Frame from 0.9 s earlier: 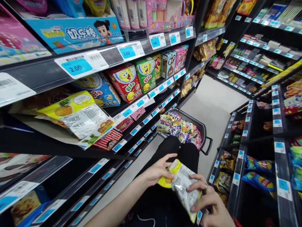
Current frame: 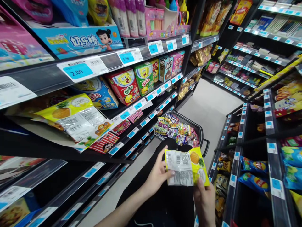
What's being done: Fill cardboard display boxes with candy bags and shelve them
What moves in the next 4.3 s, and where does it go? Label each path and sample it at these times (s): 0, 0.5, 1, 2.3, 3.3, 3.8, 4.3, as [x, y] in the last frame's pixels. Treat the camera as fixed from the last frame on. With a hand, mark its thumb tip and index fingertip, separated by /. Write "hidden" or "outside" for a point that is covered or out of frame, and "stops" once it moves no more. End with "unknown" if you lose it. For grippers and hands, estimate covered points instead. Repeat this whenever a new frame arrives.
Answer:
yellow pineapple candy bag: [186, 168] [188, 177] [190, 176] [191, 178] [188, 186] [188, 189] [181, 177]
left hand: [176, 174]/[168, 146] [180, 182]/[179, 170] [183, 188]/[184, 171] [181, 179]/[182, 168] [177, 166]/[172, 162] [170, 185]/[177, 173] unknown
right hand: [197, 176]/[196, 164] [199, 185]/[199, 175] [201, 185]/[203, 172] [207, 179]/[205, 180] [205, 179]/[209, 183] [202, 198]/[202, 181] [198, 176]/[194, 178]

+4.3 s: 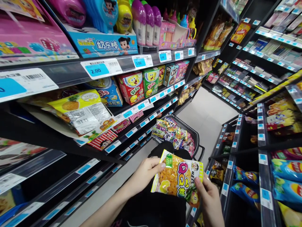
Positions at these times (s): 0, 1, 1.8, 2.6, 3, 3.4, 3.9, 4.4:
yellow pineapple candy bag: [178, 178] [177, 179] [179, 192] [183, 177] [178, 180] [175, 181] [178, 179] [172, 187]
right hand: [194, 178]/[190, 180] [187, 177]/[197, 172] [194, 185]/[191, 172] [197, 185]/[197, 170] [184, 182]/[182, 180] [180, 184]/[178, 190] [188, 188]/[185, 191] [193, 195]/[186, 189]

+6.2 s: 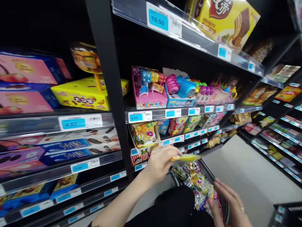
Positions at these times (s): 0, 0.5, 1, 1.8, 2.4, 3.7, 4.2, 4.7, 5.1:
yellow pineapple candy bag: [185, 158] outside outside outside outside outside outside outside outside
left hand: [174, 156]/[180, 158] outside/[194, 180] outside/[204, 219] [205, 206]/[201, 214] [205, 213]/[199, 225] outside/[206, 198] outside/[205, 226] outside [201, 220]/outside

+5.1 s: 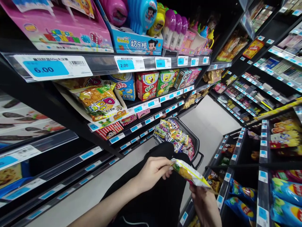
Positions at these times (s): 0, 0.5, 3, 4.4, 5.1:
yellow pineapple candy bag: [190, 173] [179, 169] [161, 156] stops
left hand: [172, 165]/[173, 173] [167, 156]/[164, 166] unknown
right hand: [197, 185]/[194, 181] [189, 176]/[185, 174] [165, 155]/[164, 155] [170, 155]/[173, 150] [169, 157]/[168, 159]

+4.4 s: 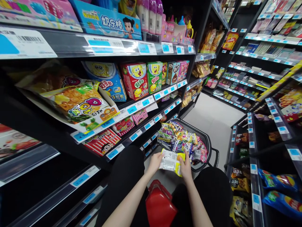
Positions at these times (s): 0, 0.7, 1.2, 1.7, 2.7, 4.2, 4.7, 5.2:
yellow pineapple candy bag: [172, 162] [172, 163] [174, 157] [171, 161] [169, 163] [187, 138] [180, 137] [180, 137]
yellow pineapple candy bag: [78, 103] [78, 103] [78, 103] [78, 103] [78, 103] [78, 103] [83, 106] [87, 107]
left hand: [165, 153]/[165, 153] [163, 151]/[165, 161] [167, 153]/[165, 149] [162, 151]/[162, 156] [166, 159]/[167, 159] [92, 129]/[97, 119] [86, 103]/[80, 89] [88, 110]/[78, 98]
right hand: [180, 157]/[182, 150] [180, 158]/[180, 162] [183, 156]/[181, 153] [178, 156]/[176, 157] [178, 165]/[178, 166] [193, 138]/[195, 138] [180, 155]/[178, 159] [181, 158]/[180, 160]

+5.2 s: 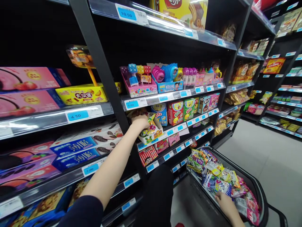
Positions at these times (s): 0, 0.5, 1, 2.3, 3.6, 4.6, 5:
yellow pineapple candy bag: [148, 127] [150, 124] [156, 125] [198, 207] [199, 178] [204, 184] [204, 184]
left hand: [149, 129]/[146, 121] [149, 125]/[149, 118] [156, 127]/[159, 127] [197, 208]/[203, 192] [196, 184]/[198, 178] [196, 186]/[195, 170] [196, 182]/[196, 178]
right hand: [216, 196]/[215, 198] [214, 197]/[215, 200] [207, 190]/[211, 195] [209, 187]/[207, 185] [203, 189]/[204, 183] [212, 192]/[212, 180] [212, 190]/[213, 181]

